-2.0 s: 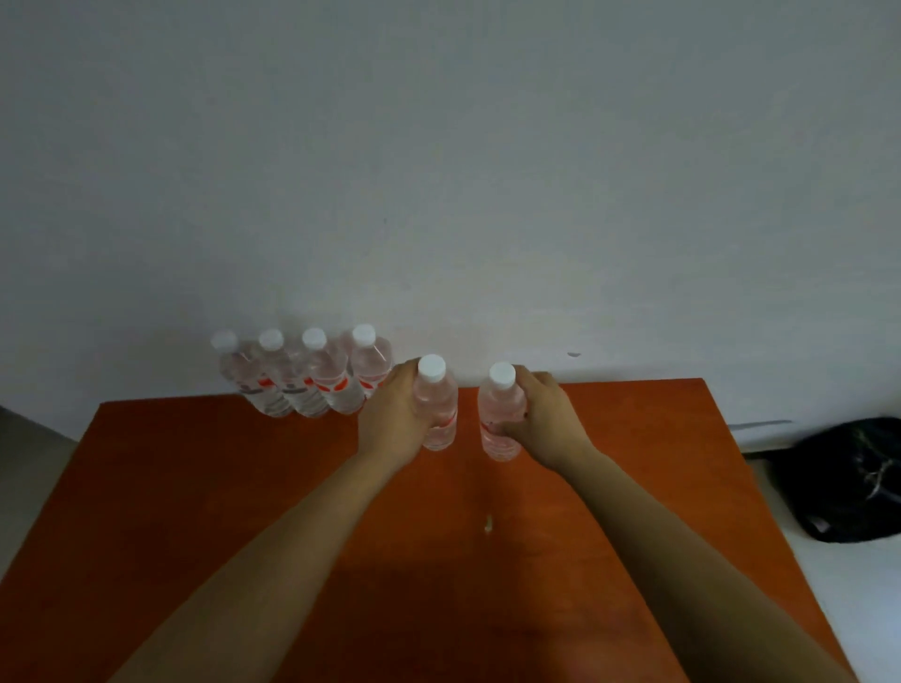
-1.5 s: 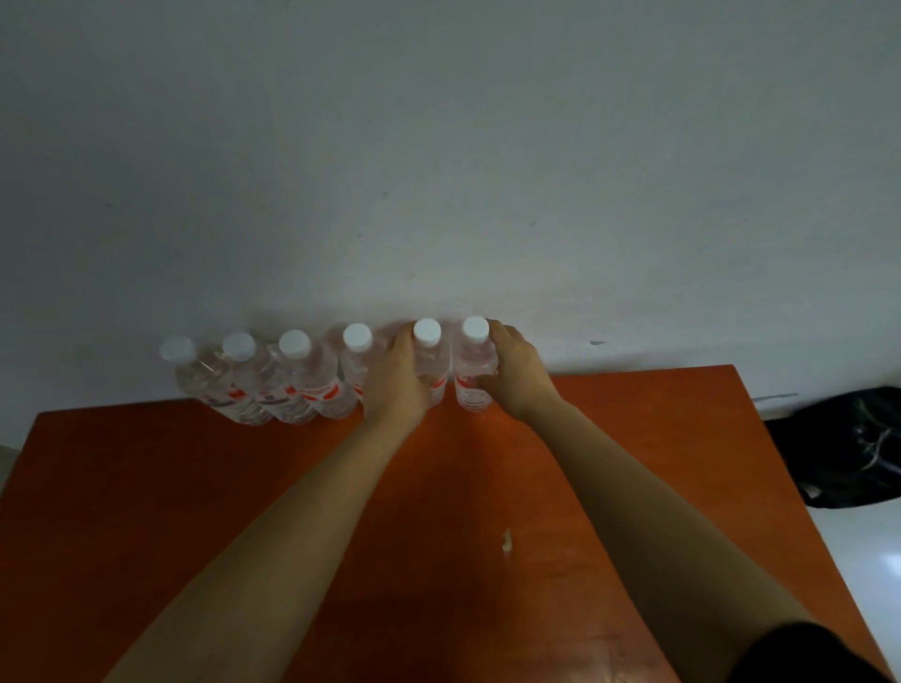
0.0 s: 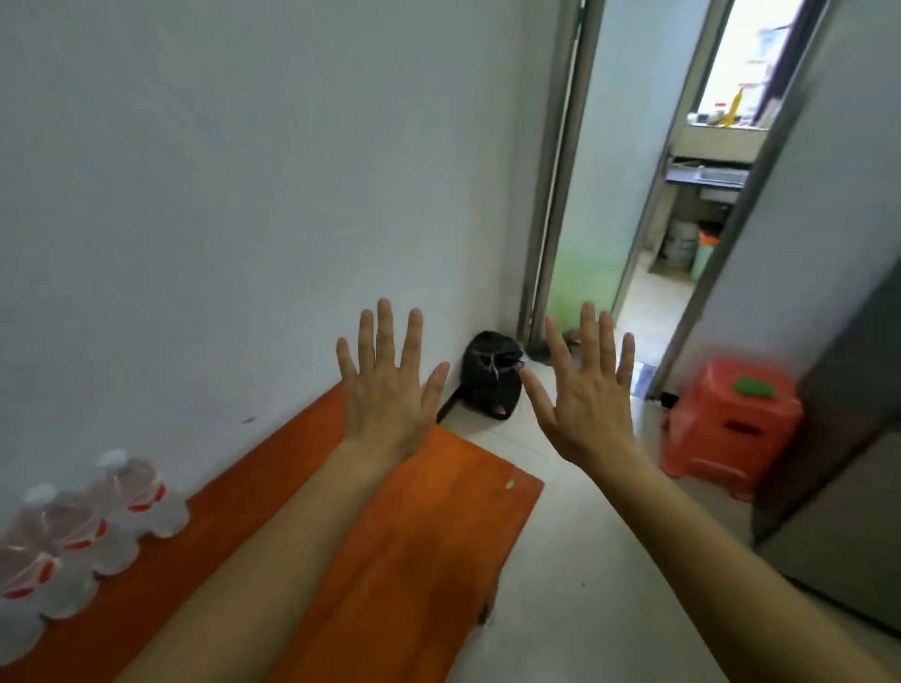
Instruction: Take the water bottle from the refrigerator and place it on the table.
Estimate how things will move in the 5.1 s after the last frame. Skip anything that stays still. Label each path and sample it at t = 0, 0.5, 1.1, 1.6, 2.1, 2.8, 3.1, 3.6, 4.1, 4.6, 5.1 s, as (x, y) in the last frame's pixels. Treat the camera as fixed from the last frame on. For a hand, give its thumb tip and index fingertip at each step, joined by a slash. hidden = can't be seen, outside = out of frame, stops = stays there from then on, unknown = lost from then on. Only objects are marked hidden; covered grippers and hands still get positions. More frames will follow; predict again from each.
left hand: (439, 360)/(408, 309) outside outside outside outside outside outside outside outside outside outside
right hand: (528, 372)/(554, 321) outside outside outside outside outside outside outside outside outside outside

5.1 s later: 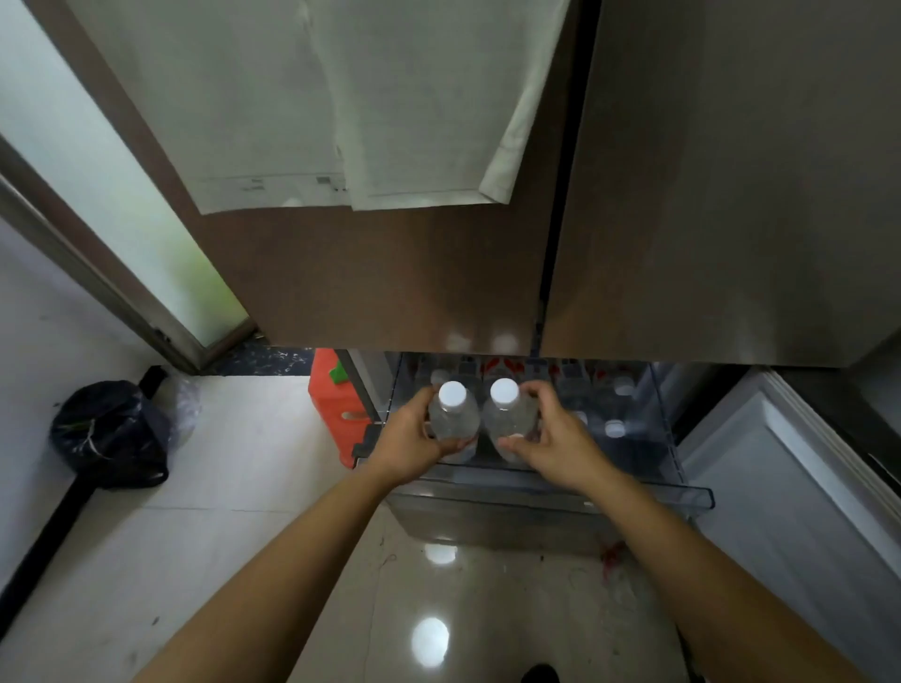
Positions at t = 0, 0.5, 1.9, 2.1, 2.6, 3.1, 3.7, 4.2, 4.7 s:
clear water bottle with white cap: (453, 420) (220, 440) hidden hidden hidden hidden hidden hidden hidden
clear water bottle with white cap: (510, 417) (296, 438) hidden hidden hidden hidden hidden hidden hidden
left hand: (468, 443)/(452, 392) (253, 467)/(202, 416) unknown
right hand: (498, 444)/(514, 391) (295, 476)/(281, 389) unknown

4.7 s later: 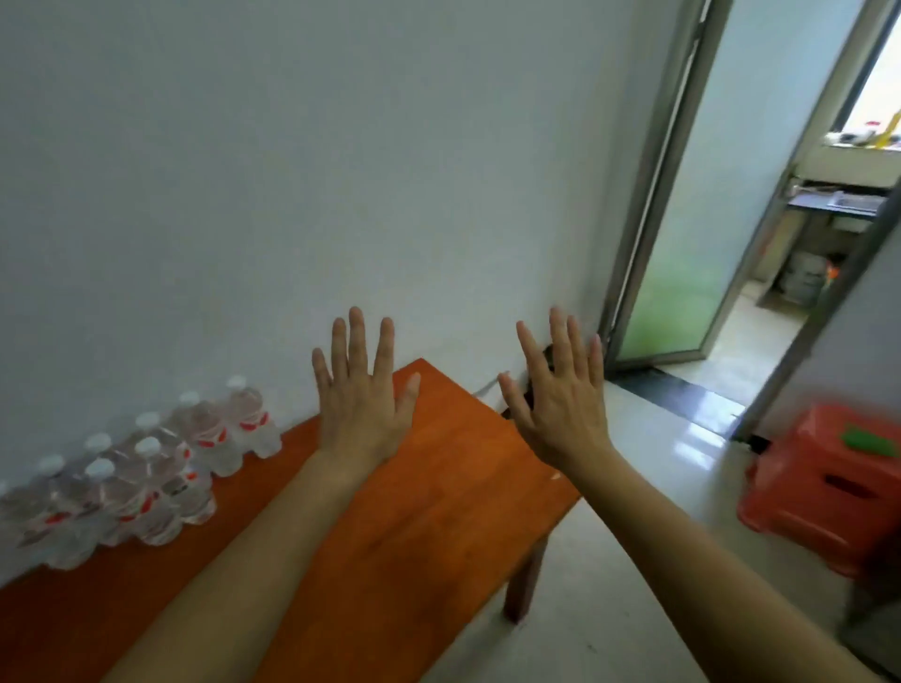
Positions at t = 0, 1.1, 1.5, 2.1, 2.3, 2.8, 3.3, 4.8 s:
left hand: (413, 371)/(379, 318) outside outside outside outside outside outside outside
right hand: (505, 376)/(527, 324) outside outside outside outside outside outside outside

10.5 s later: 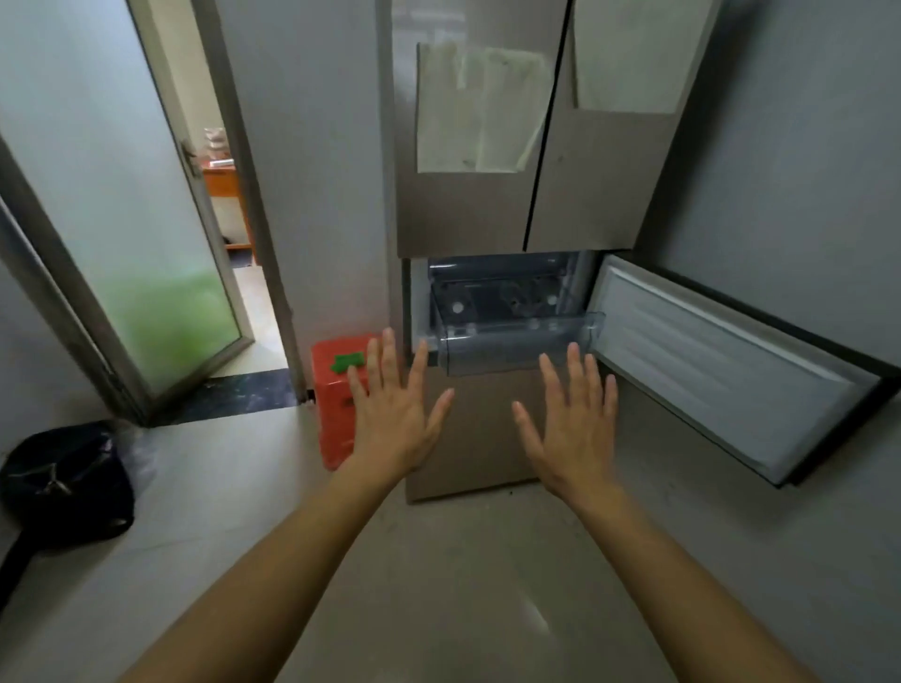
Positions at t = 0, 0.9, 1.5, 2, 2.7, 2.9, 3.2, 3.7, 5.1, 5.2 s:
clear water bottle with white cap: (456, 299) (456, 299) (456, 299) (459, 304) (487, 294) (500, 298) (498, 297) (492, 301) (145, 610) outside
clear water bottle with white cap: (548, 292) (548, 292) (548, 292) (543, 296) (546, 288) (549, 290) (544, 296) (542, 304) (268, 453) (162, 560)
left hand: (449, 389)/(418, 337) (510, 305)/(491, 296) (483, 308)/(470, 296) (476, 318)/(466, 312) (484, 305)/(483, 300) (495, 303)/(493, 294) (498, 298)/(487, 284) (500, 315)/(485, 293) (195, 578)/(75, 592) outside
right hand: (522, 404)/(550, 360) (555, 298)/(560, 294) (539, 304)/(546, 299) (530, 310)/(532, 299) (545, 300)/(547, 294) (541, 291)/(545, 282) (537, 296)/(542, 289) (531, 312)/(545, 298) (269, 486)/(235, 416) (157, 611)/(111, 522)

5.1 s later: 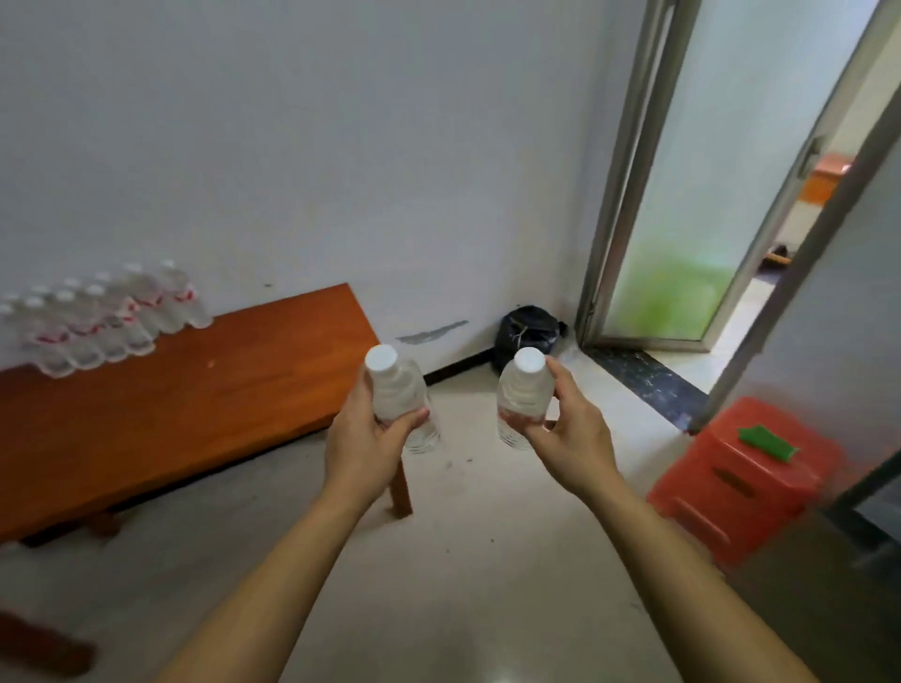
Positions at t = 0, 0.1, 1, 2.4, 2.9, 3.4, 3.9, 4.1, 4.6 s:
clear water bottle with white cap: (401, 397) (313, 397) (129, 303) (134, 298) (133, 298) (119, 293) hidden hidden hidden
clear water bottle with white cap: (524, 397) (429, 387) (196, 293) (166, 299) (164, 298) (160, 303) (160, 303) (160, 303) hidden
left hand: (428, 411)/(392, 359) (339, 407)/(303, 359) (148, 308)/(115, 286) (145, 301)/(136, 286) (146, 300)/(133, 286) (114, 293)/(107, 282) (167, 218)/(171, 202) (258, 236)/(264, 211) (524, 378)/(547, 327)
right hand: (510, 419)/(534, 357) (414, 408)/(435, 348) (191, 310)/(195, 273) (172, 308)/(164, 283) (165, 305)/(162, 284) (156, 294)/(161, 268) (219, 235)/(245, 221) (314, 264)/(344, 245) (589, 467)/(684, 469)

